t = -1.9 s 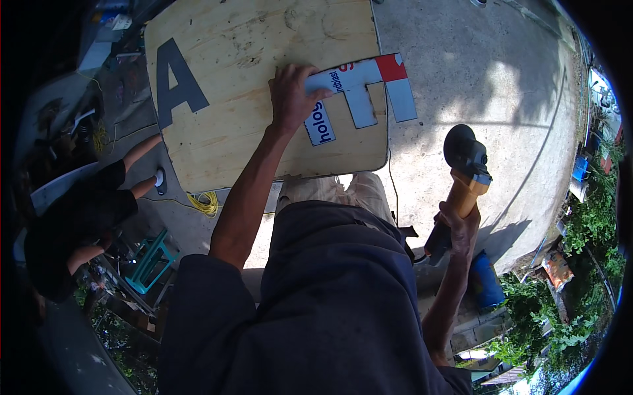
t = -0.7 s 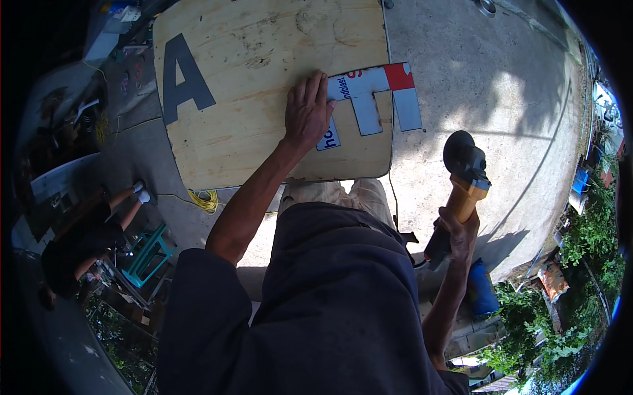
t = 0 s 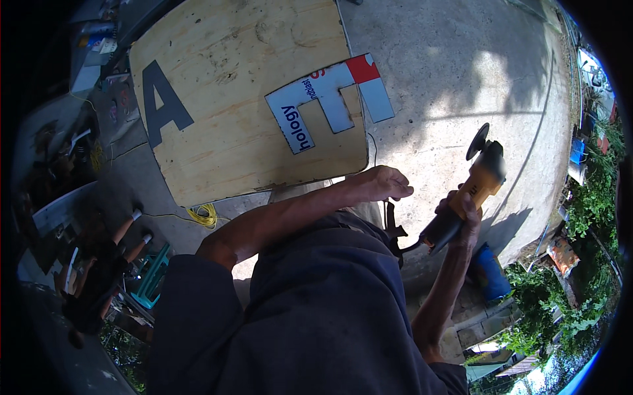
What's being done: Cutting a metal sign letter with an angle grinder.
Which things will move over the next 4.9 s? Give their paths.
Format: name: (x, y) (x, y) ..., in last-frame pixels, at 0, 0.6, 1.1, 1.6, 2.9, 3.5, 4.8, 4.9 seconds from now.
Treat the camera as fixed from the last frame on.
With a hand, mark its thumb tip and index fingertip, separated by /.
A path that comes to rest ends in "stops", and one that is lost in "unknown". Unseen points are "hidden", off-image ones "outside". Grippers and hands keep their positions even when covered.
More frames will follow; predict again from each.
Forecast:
orange and black angle grinder: (475, 188) (492, 186) (492, 196) (487, 201) (441, 228) (450, 213) (449, 208) (450, 208)
metal sign letter E: (329, 99) (329, 99) (329, 99) (329, 99) (301, 110) (296, 122) (282, 131) (290, 127)
left hand: (412, 189)/(407, 190) (442, 252)/(434, 223) (454, 235)/(451, 236) (408, 146)/(406, 130) (286, 61)/(291, 57) (268, 109)/(276, 110) (256, 179)/(266, 163) (274, 175)/(277, 157)
right hand: (464, 195)/(460, 186) (495, 179)/(487, 172) (497, 185)/(489, 179) (491, 196)/(485, 190) (435, 232)/(435, 233) (442, 220)/(441, 224) (446, 204)/(447, 210) (444, 193)/(449, 199)

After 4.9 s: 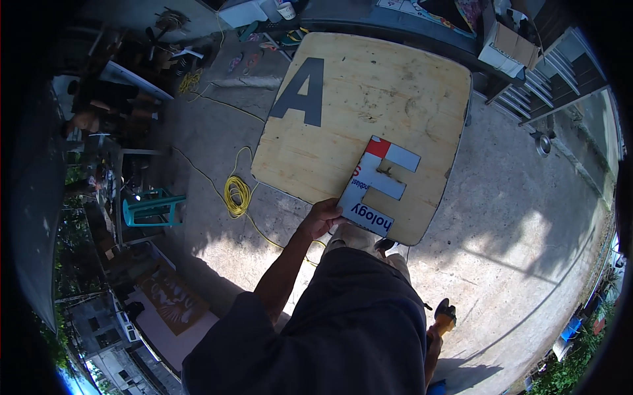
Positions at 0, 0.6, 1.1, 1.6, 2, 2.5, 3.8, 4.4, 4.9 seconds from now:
orange and black angle grinder: (442, 321) (433, 321) (425, 338) (420, 342) (422, 342) (434, 326) (433, 316) hidden hidden
metal sign letter E: (376, 183) (333, 105) (326, 28) (339, 5) (333, 2) stops
left hand: (341, 208)/(349, 198) (313, 147)/(318, 136) (315, 49)/(317, 45) (311, 13)/(314, 6) (309, 16)/(315, 8) (305, 104)/(277, 82) (313, 96)/(300, 86) (330, 94)/(314, 89) (326, 91)/(315, 87)
right hand: (445, 306)/(444, 314) (430, 321)/(424, 327) (437, 300)/(438, 316) (435, 288)/(437, 305) (433, 289)/(438, 305) (433, 296)/(439, 309) (432, 307)/(432, 319) (398, 223)/(407, 234) (405, 217)/(415, 227)

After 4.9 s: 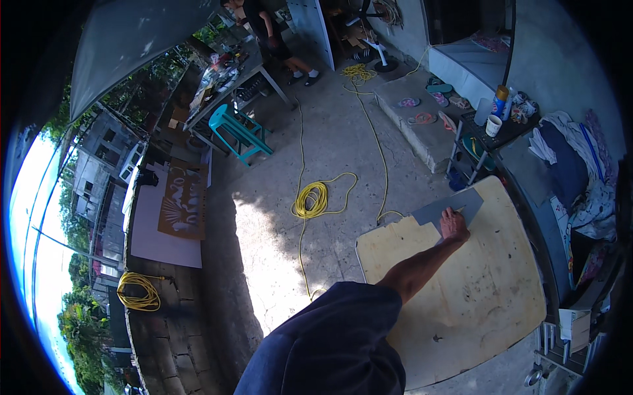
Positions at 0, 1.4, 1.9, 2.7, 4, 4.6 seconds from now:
metal sign letter A: (453, 210) (445, 216) (468, 251) (463, 255) (453, 271) (484, 373)
left hand: (460, 229)/(456, 217) (457, 221)/(451, 212) (464, 258)/(480, 226) (476, 247)/(483, 236) (463, 270)/(471, 249) (462, 371)/(466, 375)
right hand: (408, 354)/(406, 366) outside outside unknown

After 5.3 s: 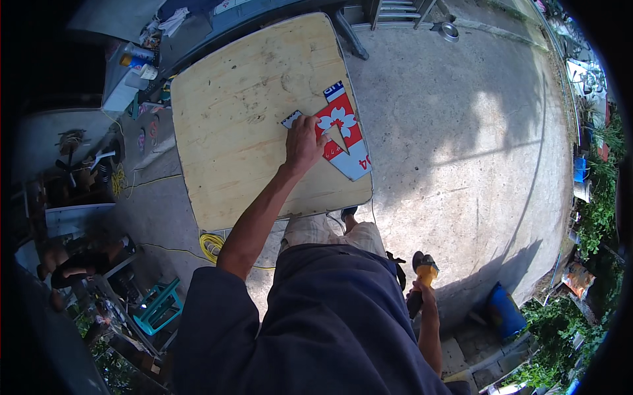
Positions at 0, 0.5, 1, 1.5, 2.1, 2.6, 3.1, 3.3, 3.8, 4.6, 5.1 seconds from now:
orange and black angle grinder: (423, 277) (422, 282) (428, 272) (468, 218) (473, 199) (472, 205) (473, 205) (456, 198) (417, 143) (404, 132) (403, 135)
metal sign letter A: (336, 133) (347, 138) stops
left hand: (330, 136)/(319, 119) (349, 131)/(336, 108) (354, 129)/(351, 106) (419, 242)/(412, 219) (445, 246)/(432, 224) (429, 250)/(434, 225) (407, 220)/(412, 192) (350, 162)/(345, 123) (361, 168)/(353, 119) unknown
right hand: (414, 282)/(416, 284) (413, 285)/(414, 288) (420, 273)/(421, 275) (462, 220)/(460, 211) (472, 200)/(464, 188) (466, 202)/(463, 191) (459, 205)/(460, 199) (442, 201)/(446, 195) (404, 155)/(413, 147) (390, 143)/(399, 139) (390, 148)/(400, 141)

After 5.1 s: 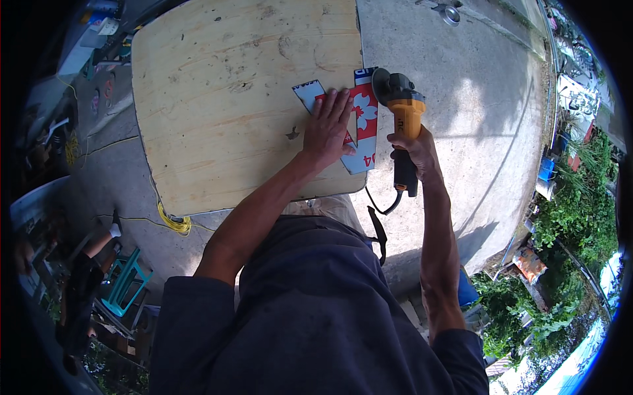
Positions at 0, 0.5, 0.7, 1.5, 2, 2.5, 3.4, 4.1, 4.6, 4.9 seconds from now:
orange and black angle grinder: (405, 126) (400, 155) (400, 165) (393, 211) (407, 202) (409, 125) (403, 154) (394, 197) (393, 219) (403, 214)
right hand: (391, 139)/(399, 130) (388, 166)/(393, 156) (387, 176)/(392, 166) (380, 225)/(387, 211) (391, 215)/(398, 204) (393, 136)/(404, 128) (387, 165)/(396, 155) (379, 207)/(390, 198) (378, 231)/(388, 220) (386, 225)/(395, 218)

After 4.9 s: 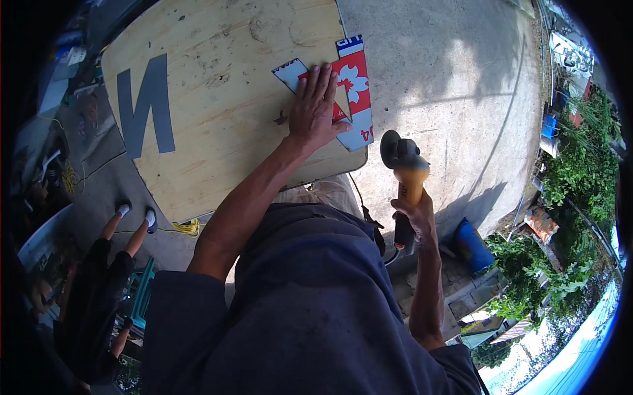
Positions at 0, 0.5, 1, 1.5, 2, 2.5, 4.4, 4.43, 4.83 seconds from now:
orange and black angle grinder: (409, 186) (413, 103) (405, 90) (403, 112) (401, 142) (399, 176) (409, 96) (410, 98) (410, 129)
right hand: (394, 200)/(402, 190) (396, 112)/(407, 104) (388, 101)/(406, 95) (388, 123)/(401, 115) (387, 153)/(399, 146) (387, 186)/(398, 180) (405, 104)/(401, 102) (406, 106)/(401, 105) (406, 141)/(402, 137)

